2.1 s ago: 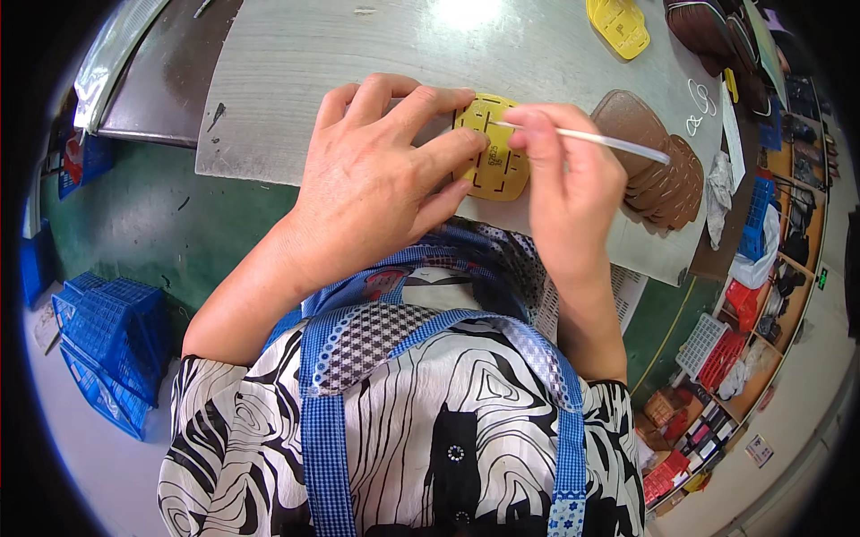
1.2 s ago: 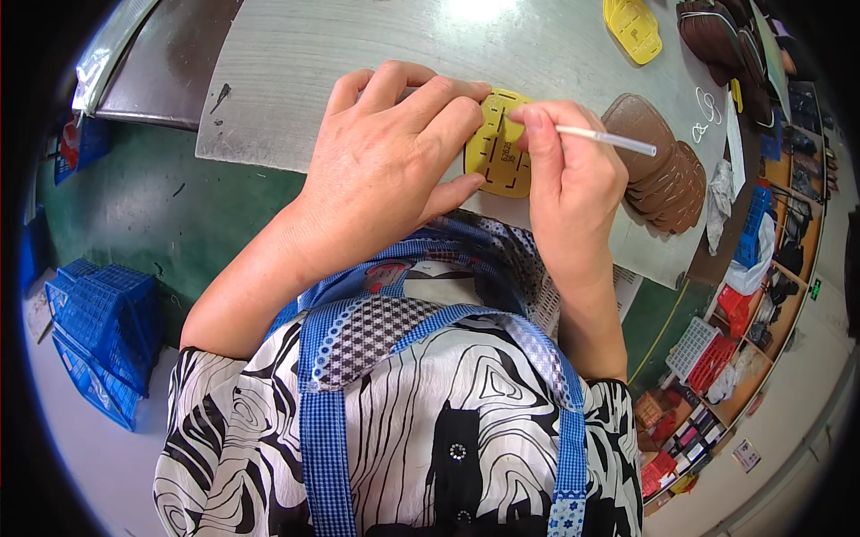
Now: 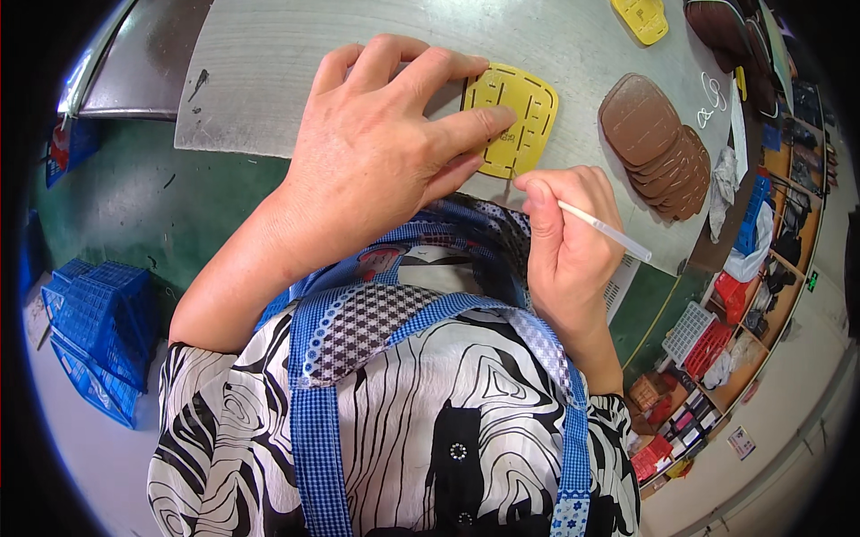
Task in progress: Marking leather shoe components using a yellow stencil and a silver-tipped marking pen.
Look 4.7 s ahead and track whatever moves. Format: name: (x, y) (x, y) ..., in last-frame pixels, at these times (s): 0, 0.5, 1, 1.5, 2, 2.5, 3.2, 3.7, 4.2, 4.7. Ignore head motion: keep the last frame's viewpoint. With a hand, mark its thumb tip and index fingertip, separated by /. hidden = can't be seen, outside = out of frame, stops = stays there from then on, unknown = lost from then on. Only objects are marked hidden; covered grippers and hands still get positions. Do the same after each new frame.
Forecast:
yellow slotted stencil: (509, 122) (509, 122) (509, 122) (614, 118) (571, 138) (507, 125) stops
silver-tipped marking pen: (585, 219) (621, 134) (605, 192) (658, 179) (657, 173) (595, 143) (591, 98) (617, 134) (580, 106) (575, 139)
brown leather piece: hidden hidden hidden outside (490, 111) (461, 107) hidden hidden hidden hidden
left hand: (456, 154)/(501, 120) (450, 156)/(499, 122) (455, 145)/(499, 115) (457, 13)/outside (468, 228)/(504, 155) (452, 170)/(483, 115) (451, 169)/(468, 128) (455, 165)/(469, 126) (454, 161)/(465, 109) (448, 161)/(457, 106)
right hand: (521, 182)/(528, 185) (570, 103)/(557, 108) (550, 163)/(541, 163) (632, 122)/(645, 123) (615, 126)/(621, 111) (542, 103)/(558, 93) (512, 87)/(502, 89) (566, 103)/(559, 108) (515, 78)/(506, 86) (508, 119)/(508, 128)

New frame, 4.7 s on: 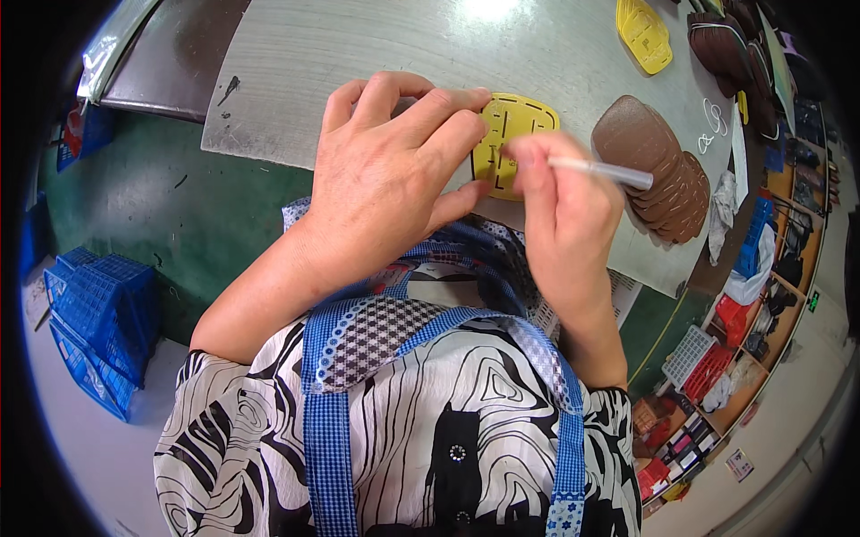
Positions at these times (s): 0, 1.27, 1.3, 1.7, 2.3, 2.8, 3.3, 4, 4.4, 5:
yellow slotted stencil: (512, 145) (512, 145) (512, 145) (512, 145) (512, 145) (512, 145) (532, 167) (545, 160) (512, 135) (506, 132)
silver-tipped marking pen: (580, 165) (623, 142) (623, 142) (603, 212) (613, 210) (605, 213) (589, 185) (629, 176) (589, 141) (579, 124)
brown leather piece: outside outside outside outside outside outside outside (522, 111) (476, 84) hidden
left hand: (461, 181)/(472, 130) (466, 175)/(504, 144) (465, 175)/(504, 145) (462, 175)/(498, 143) (463, 173)/(499, 141) (462, 172)/(498, 136) (472, 172)/(515, 107) (455, 212)/(491, 166) (451, 162)/(482, 126) (455, 179)/(478, 130)
right hand: (519, 145)/(519, 153) (575, 118)/(559, 127) (573, 117)/(558, 126) (548, 191)/(538, 201) (548, 186)/(534, 195) (556, 180)/(545, 186) (545, 150)/(567, 137) (593, 127)/(594, 120) (539, 103)/(547, 100) (539, 103)/(561, 86)

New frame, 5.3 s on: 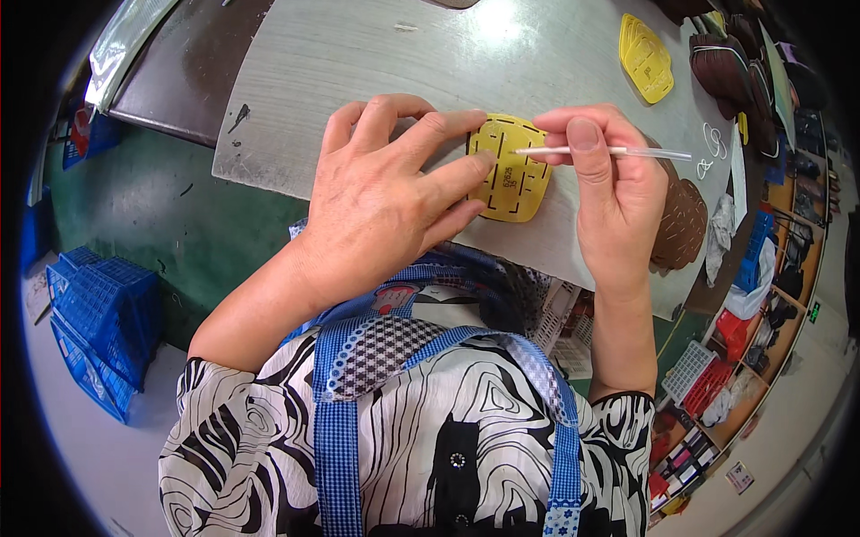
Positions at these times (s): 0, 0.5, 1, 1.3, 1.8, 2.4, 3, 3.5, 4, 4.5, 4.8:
silver-tipped marking pen: (603, 150) (583, 136) (628, 166) (573, 130) (626, 195) (564, 222) (561, 242) (607, 165) (614, 212) (589, 235) (578, 180)
left hand: (459, 203)/(478, 168) (457, 203)/(469, 180) (459, 194)/(473, 166) (458, 195)/(471, 165) (459, 190)/(475, 158) (462, 190)/(476, 134) (460, 190)/(476, 136) (467, 189)/(503, 159) (464, 188)/(501, 158) (463, 184)/(502, 153) (469, 173)/(530, 98)
right hand: (571, 122)/(542, 120) (518, 126)/(512, 134) (584, 145)/(573, 149) (527, 114)/(519, 115) (575, 170)/(560, 180) (504, 194)/(508, 200) (506, 218)/(507, 225) (566, 138)/(551, 149) (569, 183)/(545, 187) (553, 205)/(540, 202) (561, 144)/(577, 122)

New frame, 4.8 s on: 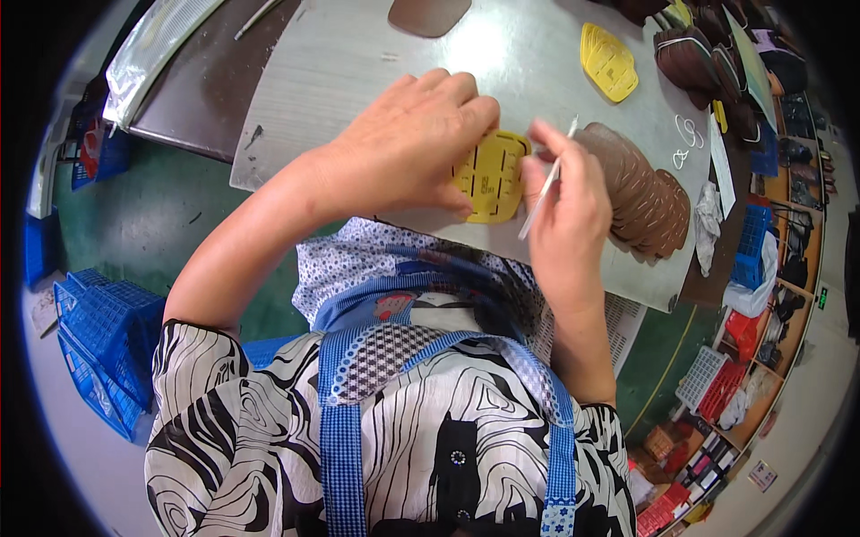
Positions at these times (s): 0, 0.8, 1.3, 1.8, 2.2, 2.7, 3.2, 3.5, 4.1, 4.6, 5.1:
silver-tipped marking pen: (548, 180) (575, 203) (559, 188) (552, 152) (566, 159) (549, 165) (556, 202) (550, 174) (583, 172) (573, 226) (570, 220)
brown leather piece: (429, 12) (476, 149) (454, 156) hidden hidden hidden hidden hidden hidden hidden hidden
left hand: (454, 185)/(500, 113) (441, 210)/(470, 182) (454, 224)/(472, 183) (449, 219)/(460, 194) (453, 217)/(466, 186) (453, 213)/(462, 162) (453, 213)/(456, 169) (453, 214)/(457, 170) (455, 209)/(488, 178) stops
right hand: (529, 149)/(541, 128) (533, 171)/(536, 159) (523, 166)/(531, 155) (499, 143)/(489, 155) (527, 145)/(526, 152) (504, 144)/(498, 155) (498, 195)/(497, 203) (499, 161)/(500, 170) (539, 152)/(528, 161) (519, 212)/(514, 220) (521, 205)/(521, 214)

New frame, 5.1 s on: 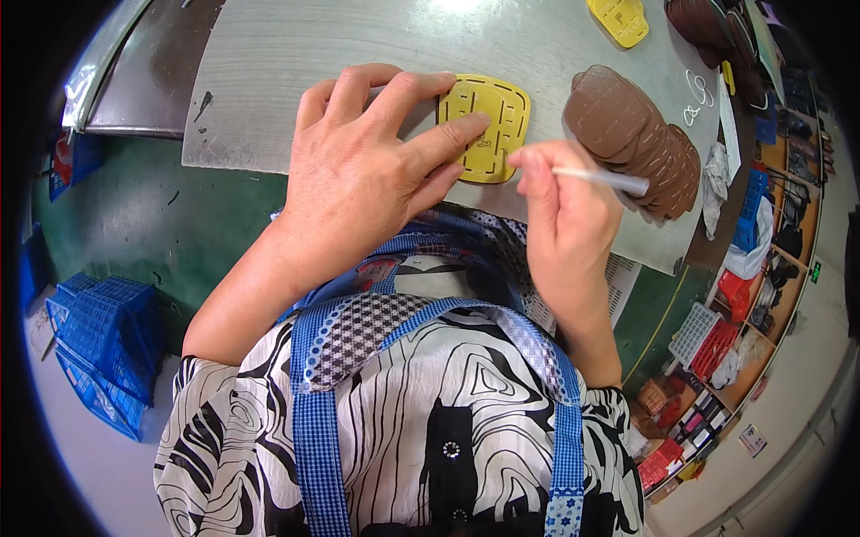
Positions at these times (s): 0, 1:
silver-tipped marking pen: (580, 173) (643, 243)
left hand: (437, 158)/(477, 123) (509, 116)/(556, 96)
right hand: (522, 155)/(522, 166) (638, 206)/(632, 178)

